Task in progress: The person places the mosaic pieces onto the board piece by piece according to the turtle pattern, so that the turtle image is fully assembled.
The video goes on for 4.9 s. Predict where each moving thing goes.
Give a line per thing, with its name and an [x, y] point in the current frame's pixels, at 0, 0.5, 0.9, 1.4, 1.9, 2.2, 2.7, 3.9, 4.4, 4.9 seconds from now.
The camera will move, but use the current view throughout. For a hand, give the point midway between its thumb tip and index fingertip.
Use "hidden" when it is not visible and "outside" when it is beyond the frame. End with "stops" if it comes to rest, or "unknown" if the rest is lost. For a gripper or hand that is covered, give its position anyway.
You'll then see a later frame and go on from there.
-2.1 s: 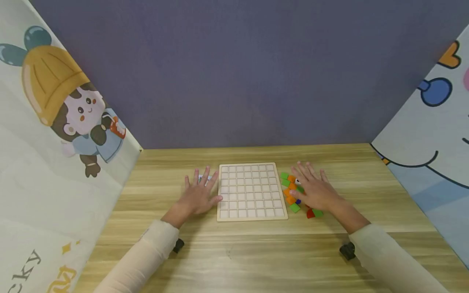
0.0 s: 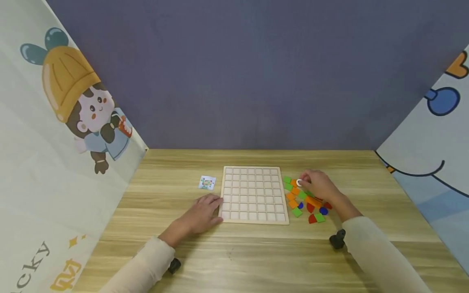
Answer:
white eye piece with black dot: [300, 182] [286, 177] [272, 175] [254, 175] [235, 175] [228, 178] stops
right hand: [303, 183] [288, 177] [276, 174] [258, 174] [238, 174] [232, 176] [233, 179] [266, 173] [285, 180] [289, 181]

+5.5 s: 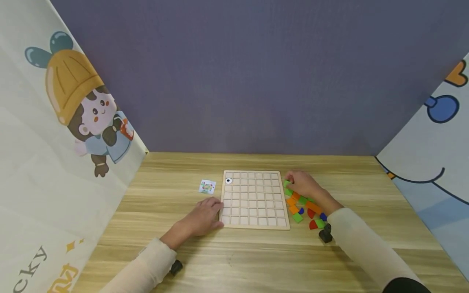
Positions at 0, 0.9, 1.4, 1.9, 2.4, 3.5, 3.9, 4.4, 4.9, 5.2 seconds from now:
green square tile: [287, 183] [271, 178] [252, 184] [237, 190] [231, 191] [230, 186] stops
right hand: [288, 184] [275, 177] [256, 183] [240, 190] [235, 190] [233, 190] [235, 189] [249, 188] [271, 183] [284, 183]

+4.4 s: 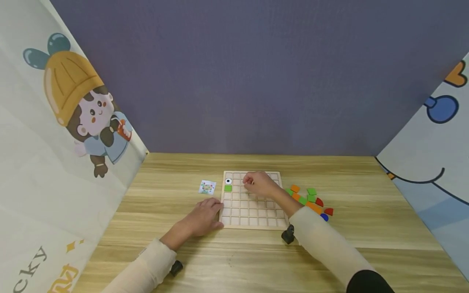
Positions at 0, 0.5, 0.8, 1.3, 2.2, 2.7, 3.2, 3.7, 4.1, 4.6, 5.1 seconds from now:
red quarter-circle tile: [320, 202] [320, 202] hidden hidden [317, 186] [316, 185] [315, 181] [300, 173] [280, 170] [260, 170] [247, 171]
right hand: [246, 186] [267, 180] [280, 180] [297, 181] [319, 192] [319, 192] [317, 186] [301, 176] [281, 172] [261, 171] [248, 172]

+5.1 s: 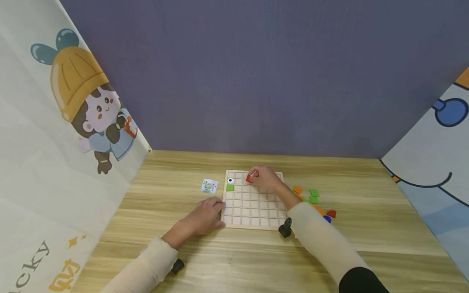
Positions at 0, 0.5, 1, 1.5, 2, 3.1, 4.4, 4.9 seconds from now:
red quarter-circle tile: [249, 178] [241, 182] [240, 182] [239, 179] [238, 187] stops
green square tile: [292, 194] [292, 194] [292, 194] [292, 194] [292, 194] [292, 194] [293, 202] [278, 195]
right hand: [251, 179] [243, 182] [242, 181] [242, 179] [254, 180] [292, 194] [298, 203] [283, 194]

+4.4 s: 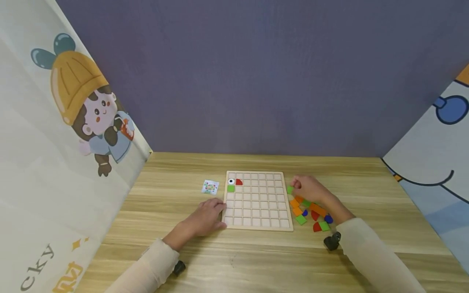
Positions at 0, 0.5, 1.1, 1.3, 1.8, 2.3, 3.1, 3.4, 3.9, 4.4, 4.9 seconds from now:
green square tile: [290, 190] [276, 184] [254, 186] [247, 186] [237, 187] [235, 188] [239, 184] stops
right hand: [295, 190] [281, 183] [258, 185] [252, 185] [242, 186] [239, 187] [249, 182] [258, 181] [275, 182] [298, 180] [312, 184]

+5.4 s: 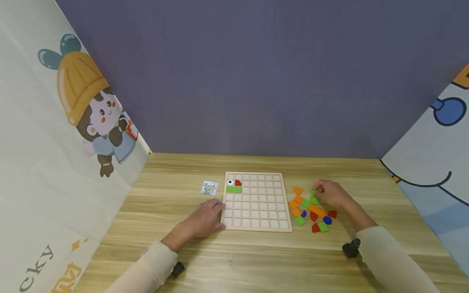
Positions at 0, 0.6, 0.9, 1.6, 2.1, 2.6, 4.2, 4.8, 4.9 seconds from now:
green square tile: [314, 192] [312, 192] [312, 191] [293, 183] [274, 183] [253, 184] [238, 195] [238, 200] [238, 200]
right hand: [317, 194] [316, 194] [316, 194] [297, 182] [277, 182] [256, 183] [241, 195] [261, 195] [266, 195]

